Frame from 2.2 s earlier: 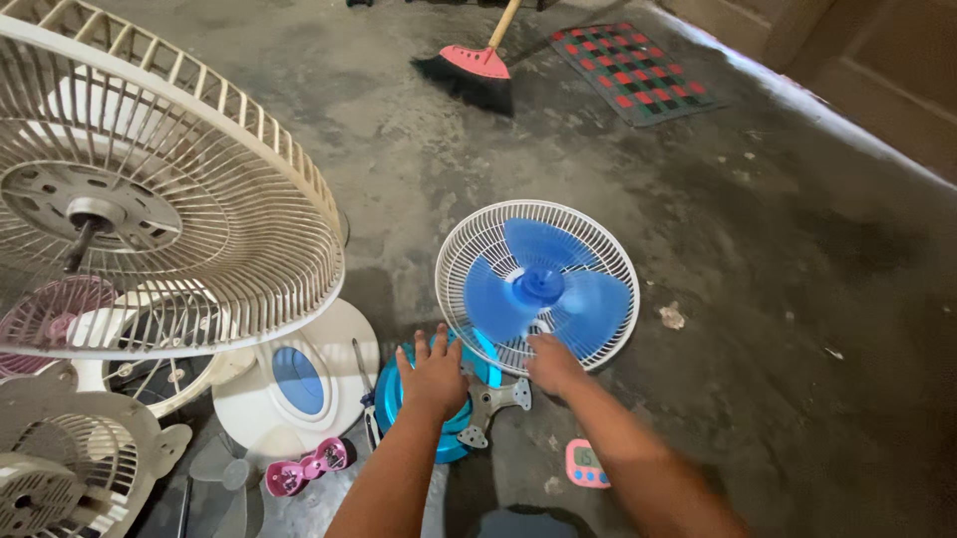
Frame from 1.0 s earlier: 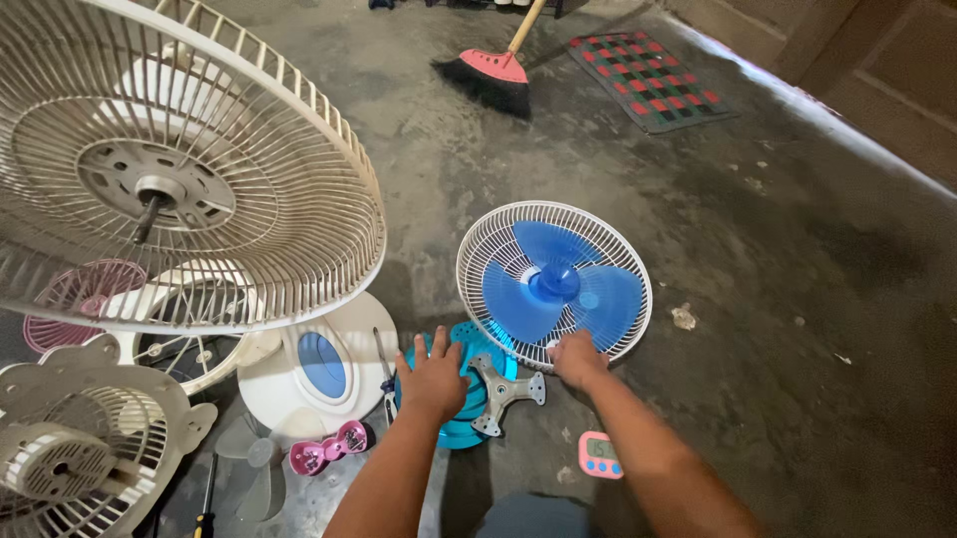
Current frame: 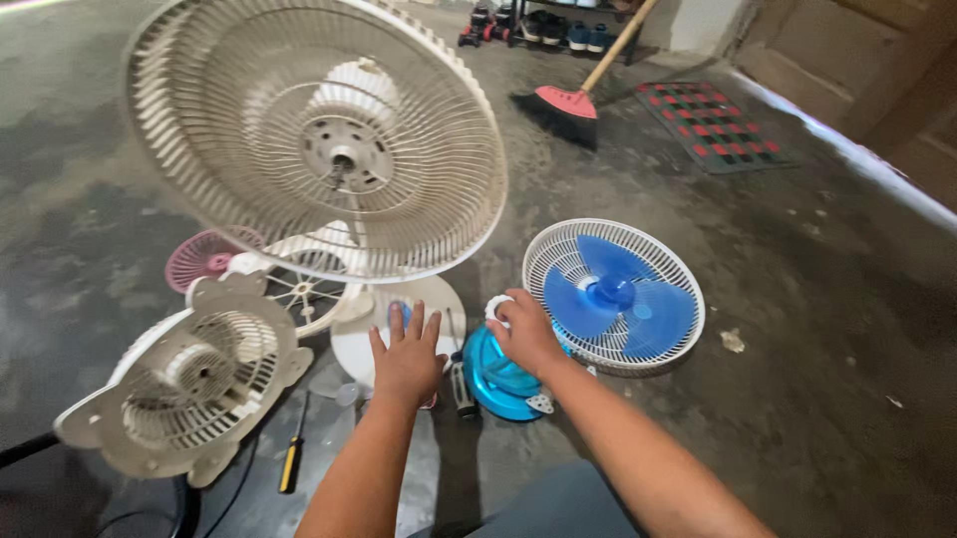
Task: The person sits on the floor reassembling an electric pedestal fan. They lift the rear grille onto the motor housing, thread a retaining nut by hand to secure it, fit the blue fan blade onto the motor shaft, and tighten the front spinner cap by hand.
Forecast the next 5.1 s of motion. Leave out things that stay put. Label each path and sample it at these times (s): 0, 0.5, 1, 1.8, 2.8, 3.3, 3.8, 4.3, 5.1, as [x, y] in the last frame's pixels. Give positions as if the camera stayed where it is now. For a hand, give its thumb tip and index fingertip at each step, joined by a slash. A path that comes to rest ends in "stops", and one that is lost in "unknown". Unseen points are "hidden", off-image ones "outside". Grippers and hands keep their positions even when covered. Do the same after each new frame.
white plastic retaining nut: [498, 308] [410, 305] [359, 256] [345, 200] [308, 217] [314, 222] [320, 229] stops
left hand: [444, 360]/[435, 311] [382, 319]/[376, 306] [344, 258]/[336, 248] [357, 222]/[325, 177] [325, 236]/[288, 195] [327, 243]/[294, 204] [336, 249]/[300, 208] [339, 253]/[305, 213] [331, 255]/[300, 215]
right hand: [489, 326]/[499, 317] [407, 325]/[415, 305] [367, 280]/[370, 239] [385, 217]/[375, 191] [362, 172]/[377, 175] [368, 165]/[381, 166] [400, 214]/[408, 212] [416, 261]/[423, 262] [387, 183]/[395, 187]

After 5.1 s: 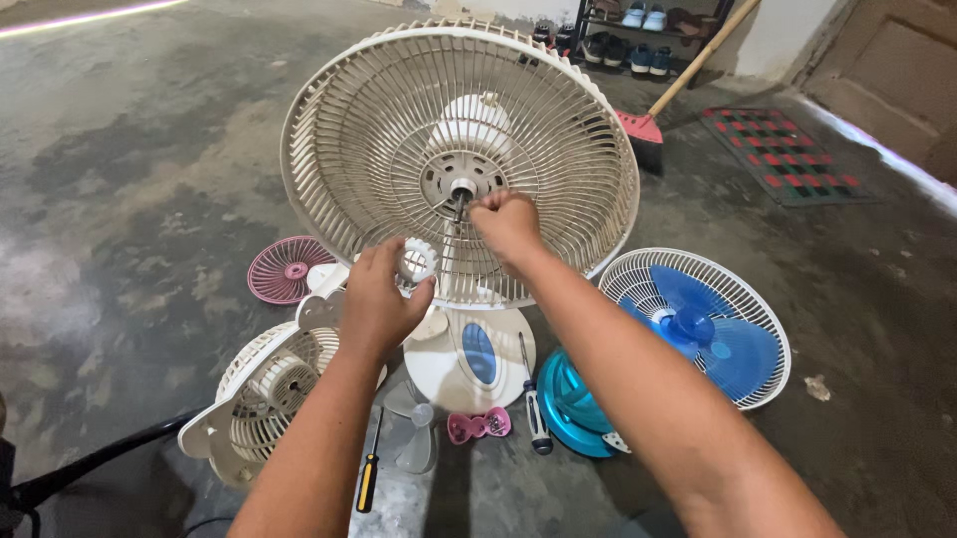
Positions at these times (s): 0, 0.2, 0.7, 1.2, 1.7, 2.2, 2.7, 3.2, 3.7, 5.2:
white plastic retaining nut: [417, 259] [419, 258] [431, 244] [428, 250] [426, 256] [440, 245] [450, 215] [454, 199] stops
left hand: [428, 281]/[401, 241] [431, 279]/[402, 238] [444, 264]/[412, 224] [440, 270]/[411, 230] [440, 275]/[410, 236] [452, 264]/[419, 225] [466, 229]/[428, 198] [471, 211]/[432, 190] [473, 210]/[430, 195] [472, 209]/[435, 181]
right hand: [472, 208]/[480, 212] [482, 234]/[486, 231] [482, 225]/[478, 214] [462, 191]/[456, 160] [482, 208]/[476, 192] [491, 252]/[496, 247] [602, 189]/[653, 137] [609, 215]/[619, 154] [606, 212]/[617, 156] [602, 219]/[616, 155]

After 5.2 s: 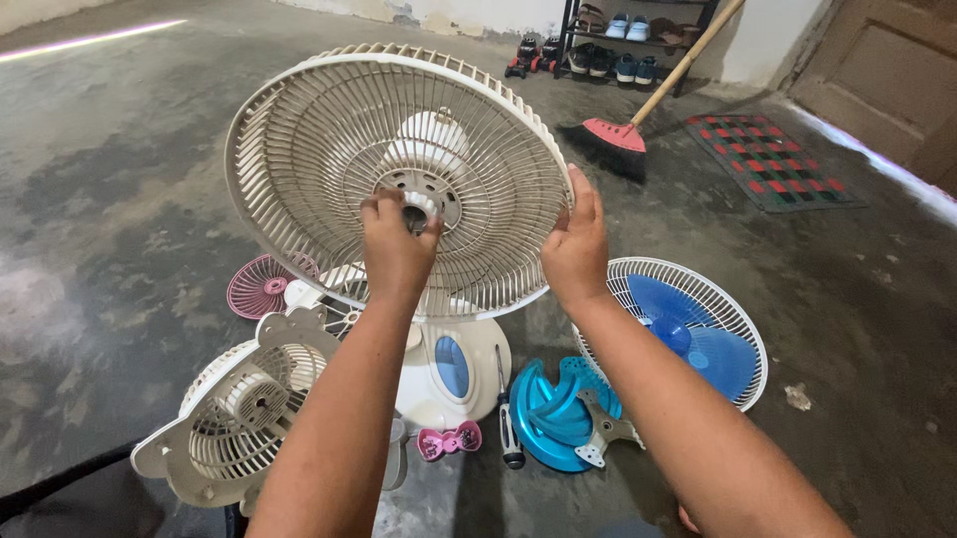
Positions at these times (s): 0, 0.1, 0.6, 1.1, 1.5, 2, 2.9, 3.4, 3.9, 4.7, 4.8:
left hand: [437, 220]/[400, 193] [434, 222]/[403, 194] [440, 212]/[395, 195] [442, 233]/[414, 191] [438, 214]/[404, 187] [437, 222]/[409, 193] [451, 244]/[429, 203] [452, 244]/[422, 196] [472, 279]/[458, 253] [459, 253]/[423, 195] [463, 257]/[434, 199]

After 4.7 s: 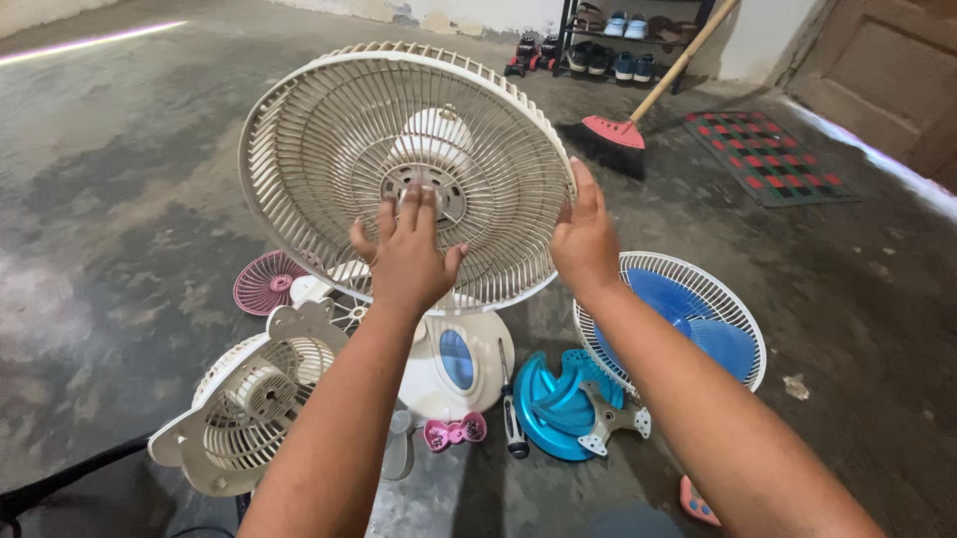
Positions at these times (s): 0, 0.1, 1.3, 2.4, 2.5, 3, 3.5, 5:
left hand: [462, 248]/[426, 191] [466, 251]/[437, 194] [458, 252]/[411, 197] [471, 247]/[434, 190] [481, 260]/[455, 202] [467, 245]/[424, 189] [466, 250]/[438, 199] [458, 251]/[430, 193]

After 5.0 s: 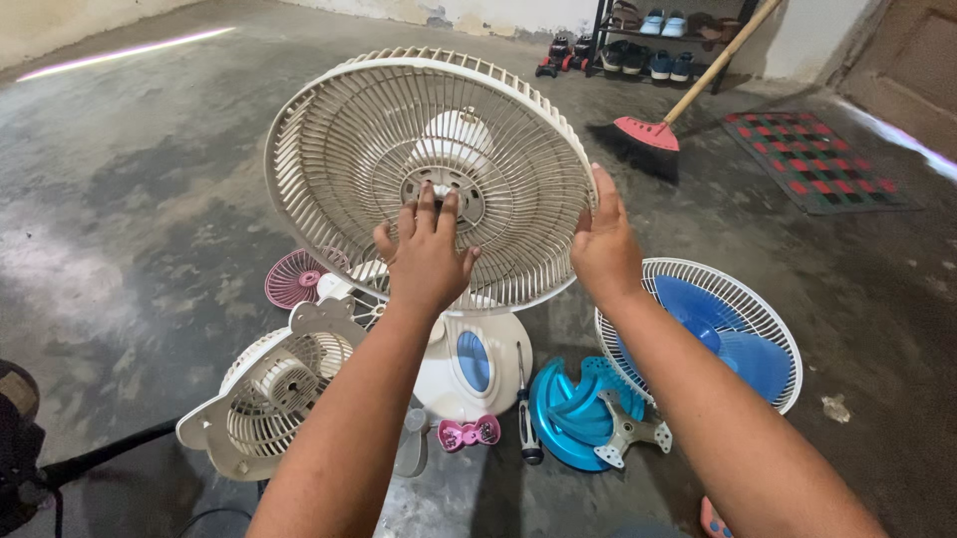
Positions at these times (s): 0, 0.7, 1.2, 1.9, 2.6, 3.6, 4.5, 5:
left hand: [476, 252]/[450, 193] [460, 196]/[398, 197] [458, 213]/[427, 194] [464, 209]/[415, 182] [461, 198]/[424, 189] [466, 203]/[411, 189] [459, 211]/[433, 185] [459, 213]/[427, 183]

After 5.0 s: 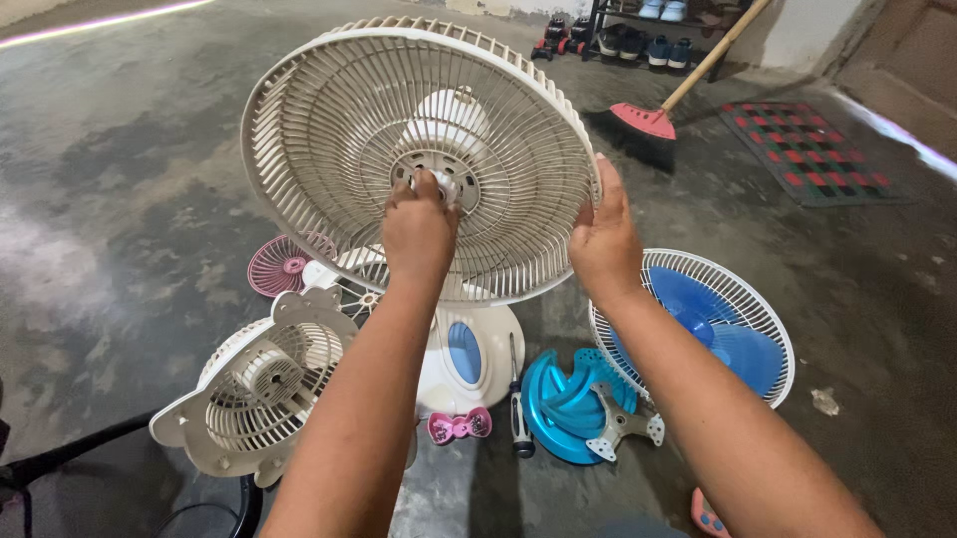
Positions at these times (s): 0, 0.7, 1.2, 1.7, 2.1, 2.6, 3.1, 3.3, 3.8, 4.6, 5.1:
left hand: [454, 201]/[420, 169] [454, 176]/[398, 184] [456, 188]/[407, 178] [456, 245]/[414, 238] [484, 301]/[442, 259] [556, 335]/[507, 285] [603, 370]/[572, 315] [606, 379]/[587, 325] [620, 394]/[609, 341] [606, 387]/[598, 339] [612, 383]/[606, 333]
right hand: [583, 210]/[606, 159] [587, 208]/[605, 152] [587, 211]/[604, 153] [575, 225]/[612, 170] [591, 293]/[619, 253] [656, 357]/[673, 326] [686, 387]/[700, 363] [689, 397]/[702, 377] [679, 390]/[686, 381] [653, 368]/[653, 367] [681, 366]/[683, 361]

